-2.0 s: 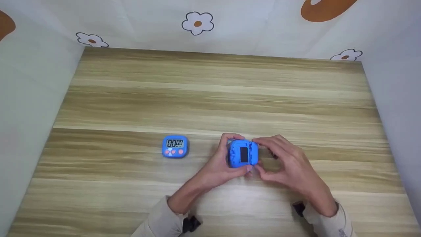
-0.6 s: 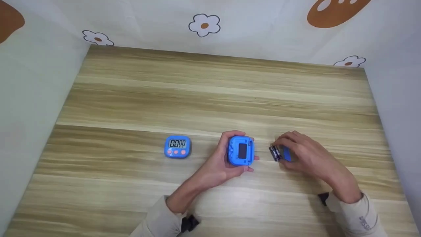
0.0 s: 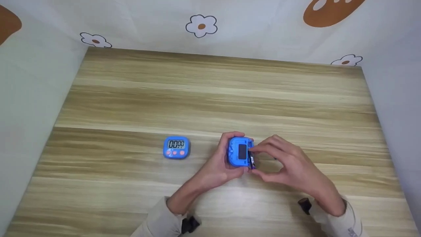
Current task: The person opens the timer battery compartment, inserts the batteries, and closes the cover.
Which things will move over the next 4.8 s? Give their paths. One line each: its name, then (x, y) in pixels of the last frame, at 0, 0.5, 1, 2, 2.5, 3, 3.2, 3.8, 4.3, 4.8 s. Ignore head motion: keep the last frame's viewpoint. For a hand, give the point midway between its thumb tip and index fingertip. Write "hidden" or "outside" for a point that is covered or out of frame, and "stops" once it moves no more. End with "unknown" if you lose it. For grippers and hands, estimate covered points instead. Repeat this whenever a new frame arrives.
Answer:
blue battery cover: (285, 153) (285, 153) (285, 153) (285, 153) (286, 151) (288, 153) (277, 153) (249, 153) stops
black AAA battery: (252, 160) (249, 155) (249, 152) (247, 150) (248, 152) (247, 152) (249, 153) hidden hidden hidden
right hand: (251, 163) (251, 158) (250, 155) (284, 152) (283, 156) (284, 156) (275, 156) (246, 157) (246, 157) (250, 157)

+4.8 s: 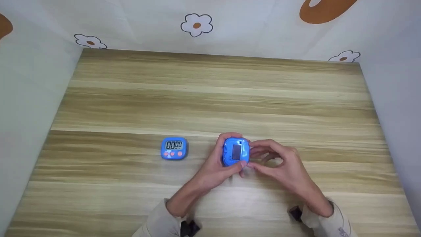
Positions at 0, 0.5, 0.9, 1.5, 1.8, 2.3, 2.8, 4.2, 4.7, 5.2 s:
blue digital timer: (236, 152) (237, 153) (244, 158) (244, 156) (246, 156) (247, 156) (220, 149) (205, 148) stops
blue digital timer: hidden hidden (231, 151) (231, 151) (231, 151) (231, 151) (231, 151) (247, 153) (258, 151) (258, 152)
blue battery cover: (245, 153) (246, 153) (249, 166) (244, 165) (245, 164) hidden hidden hidden hidden hidden
left hand: (240, 151) (241, 154) (244, 158) (240, 159) (243, 159) (244, 158) (218, 152) (245, 152) (251, 153) (251, 153)
right hand: (247, 157) (249, 157) (251, 157) (250, 160) (250, 160) (252, 160) (224, 152) (254, 154) (261, 154) (261, 154)

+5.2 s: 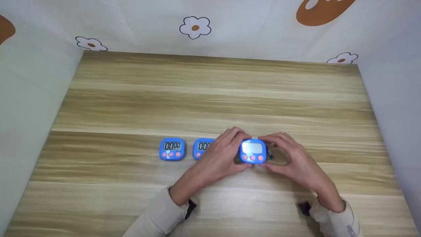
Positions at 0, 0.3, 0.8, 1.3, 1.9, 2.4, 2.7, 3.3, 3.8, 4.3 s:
blue battery cover: hidden hidden (253, 158) (254, 157) (257, 155) (259, 152) (259, 149) (261, 150) (260, 153) (261, 156)

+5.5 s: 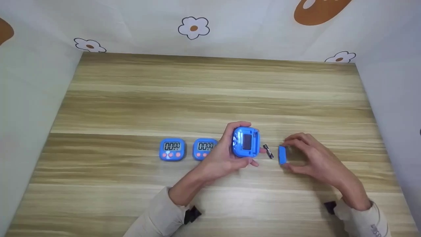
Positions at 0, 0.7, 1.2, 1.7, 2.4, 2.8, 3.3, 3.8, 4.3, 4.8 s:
black AAA battery: (268, 151) (267, 152) (266, 151) (260, 148) (256, 145) (255, 145) (253, 143) (253, 144) (250, 139) (250, 141)
right hand: (281, 158) (270, 154) (265, 154) (261, 152) (259, 149) (257, 147) (256, 146) (260, 149) (279, 158) (277, 159)

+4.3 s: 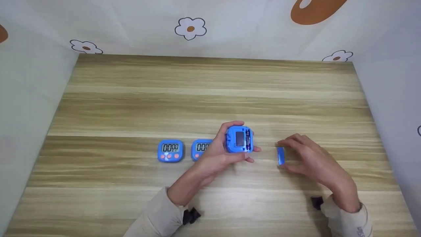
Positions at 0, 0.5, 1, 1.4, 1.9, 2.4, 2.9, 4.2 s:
blue digital timer: (239, 139) (241, 140) (245, 146) (246, 148) (245, 148) (246, 148) (246, 148) (249, 152)
blue battery cover: (281, 156) (280, 156) (264, 148) (259, 150) (255, 149) (255, 150) (255, 149) (249, 160)
black AAA battery: (248, 140) (249, 141) (254, 147) hidden hidden hidden hidden hidden
left hand: (243, 140) (244, 142) (249, 146) (250, 147) (248, 146) (249, 146) (251, 147) (248, 155)
right hand: (277, 158) (276, 159) (262, 151) (256, 153) (256, 153) (258, 154) stops

